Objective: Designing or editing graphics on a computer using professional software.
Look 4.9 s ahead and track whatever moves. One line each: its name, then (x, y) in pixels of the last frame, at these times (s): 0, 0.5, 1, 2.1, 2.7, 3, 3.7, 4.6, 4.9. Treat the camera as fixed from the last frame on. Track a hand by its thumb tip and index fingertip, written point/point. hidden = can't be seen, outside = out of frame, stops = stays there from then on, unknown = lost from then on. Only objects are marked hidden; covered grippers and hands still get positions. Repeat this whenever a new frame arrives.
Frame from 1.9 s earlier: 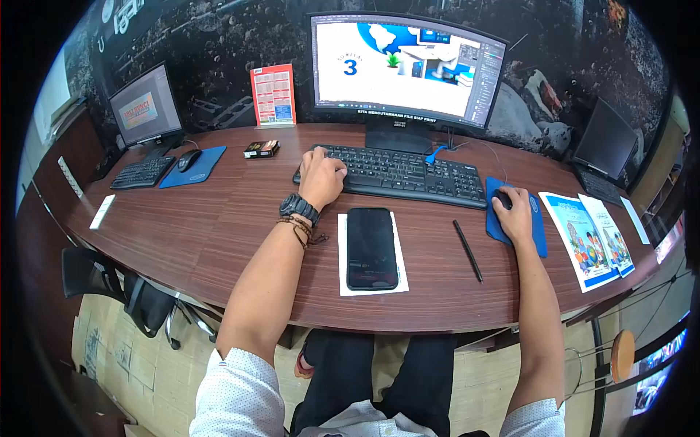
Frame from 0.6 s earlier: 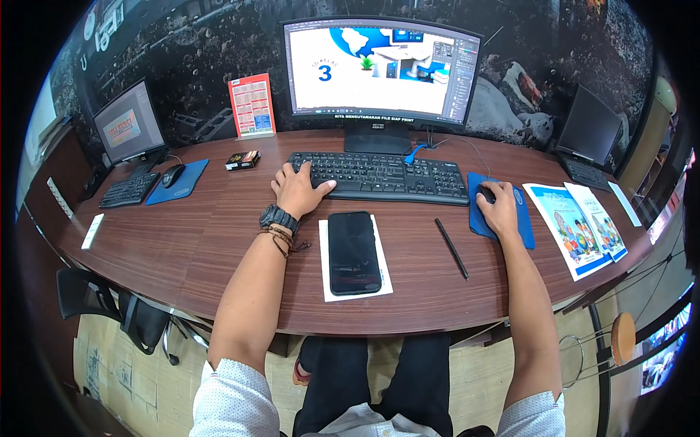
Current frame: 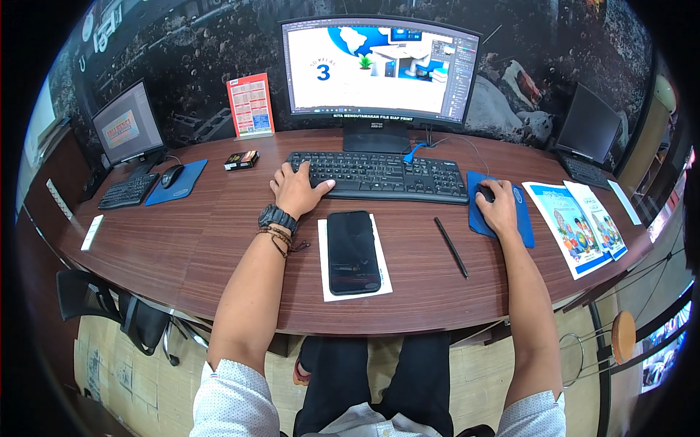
left hand: (331, 184)/(304, 164) (331, 185)/(308, 165) (331, 183)/(310, 165) (333, 185)/(308, 163) (334, 184)/(311, 163) (349, 175)/(325, 168) (324, 172)/(293, 178) stops

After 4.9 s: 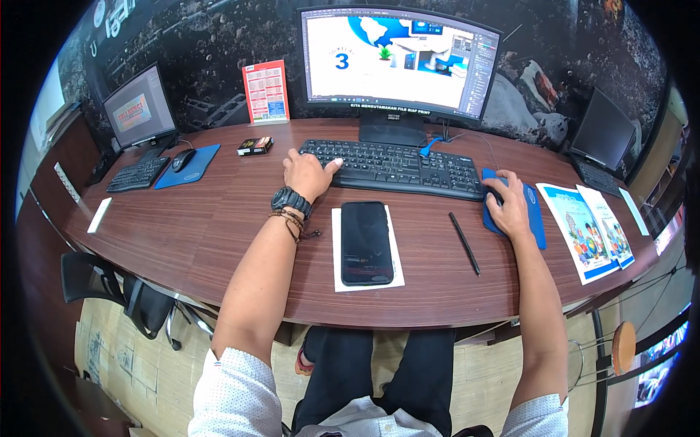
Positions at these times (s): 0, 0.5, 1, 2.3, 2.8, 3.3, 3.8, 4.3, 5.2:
left hand: (340, 162)/(307, 167) (324, 165)/(306, 162) (310, 170)/(306, 164) (350, 162)/(329, 150) (347, 163)/(315, 162) (348, 162)/(340, 156) (350, 158)/(345, 145) (344, 163)/(339, 143) (347, 165)/(337, 157)
right hand: (492, 196)/(488, 185) (493, 194)/(496, 183) (494, 196)/(494, 184) (493, 195)/(495, 183) (468, 183)/(467, 170) (393, 169)/(384, 165) (382, 167)/(380, 163) (409, 162)/(404, 159) (426, 168)/(411, 164)

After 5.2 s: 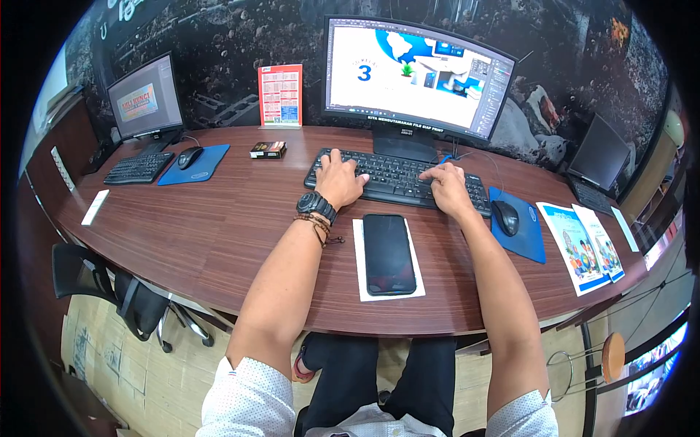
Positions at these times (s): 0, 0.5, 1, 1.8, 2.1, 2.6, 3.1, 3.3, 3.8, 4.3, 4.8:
left hand: (363, 177)/(352, 167) (377, 183)/(365, 170) (369, 171)/(358, 157) (365, 176)/(344, 165) (364, 177)/(357, 174) (364, 180)/(347, 165) (376, 177)/(358, 165) (368, 171)/(345, 158) (368, 188)/(334, 163) (371, 188)/(341, 167) (369, 188)/(356, 176)
right hand: (438, 184)/(423, 179) (426, 179)/(416, 175) (383, 187)/(381, 182) (425, 181)/(426, 179) (481, 192)/(480, 187) (498, 211)/(501, 201) (499, 213)/(501, 202) (499, 211)/(501, 200) (449, 194)/(449, 186) (432, 186)/(432, 181) (498, 210)/(503, 199)

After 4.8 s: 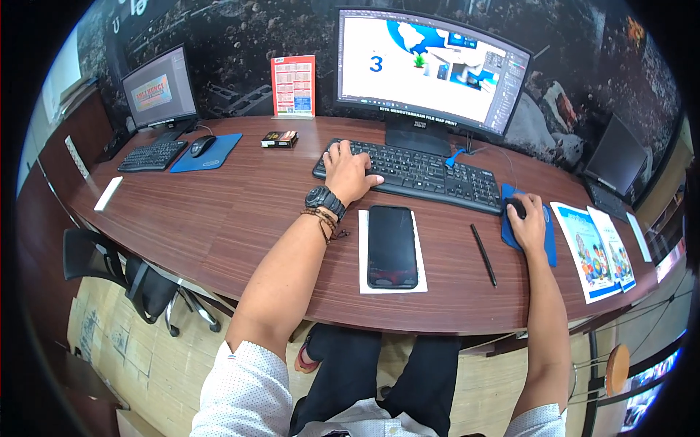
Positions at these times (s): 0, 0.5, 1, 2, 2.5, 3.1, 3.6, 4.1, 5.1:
left hand: (379, 180)/(366, 168) (377, 182)/(364, 169) (378, 179)/(362, 161) (378, 178)/(350, 155) (378, 178)/(351, 156) (377, 178)/(350, 154) (383, 178)/(359, 154) (370, 162)/(337, 152) (366, 163)/(334, 163)

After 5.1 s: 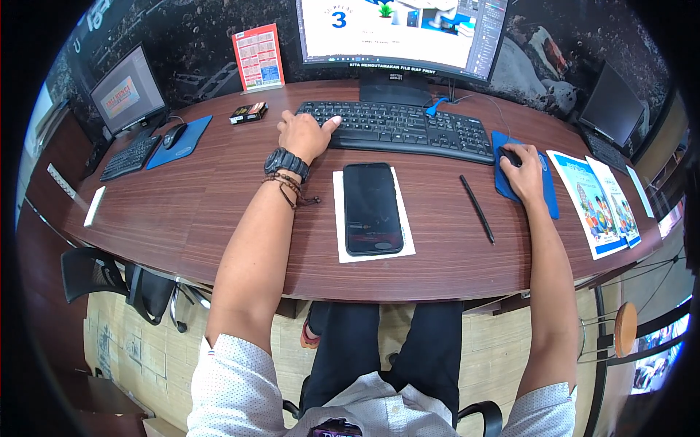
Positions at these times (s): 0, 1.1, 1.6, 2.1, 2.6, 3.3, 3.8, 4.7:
left hand: (339, 122)/(306, 128) (338, 126)/(304, 120) (312, 128)/(304, 127) (317, 127)/(303, 129) (311, 131)/(303, 129) stops

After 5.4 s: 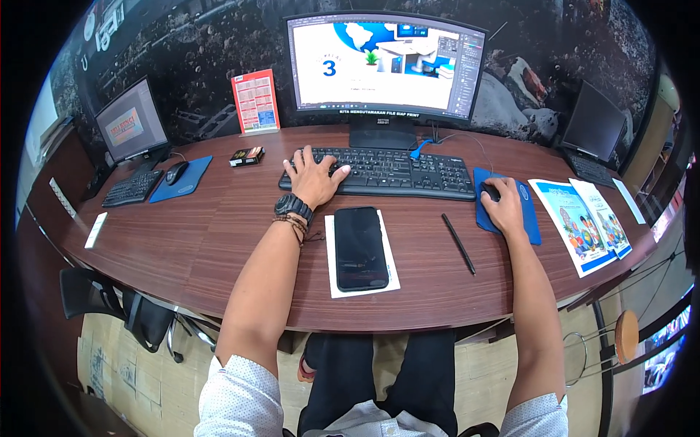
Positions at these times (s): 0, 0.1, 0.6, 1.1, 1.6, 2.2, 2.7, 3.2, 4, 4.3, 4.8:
left hand: (344, 169)/(330, 161) (340, 169)/(323, 159) (335, 169)/(306, 170) (337, 166)/(317, 164) (329, 176)/(324, 161) (335, 172)/(322, 159) (343, 181)/(306, 162) stops
right hand: (484, 196)/(487, 183) (486, 194)/(489, 182) (463, 181)/(461, 168) (396, 172)/(388, 170) (396, 170)/(386, 170) (393, 175)/(380, 176) stops

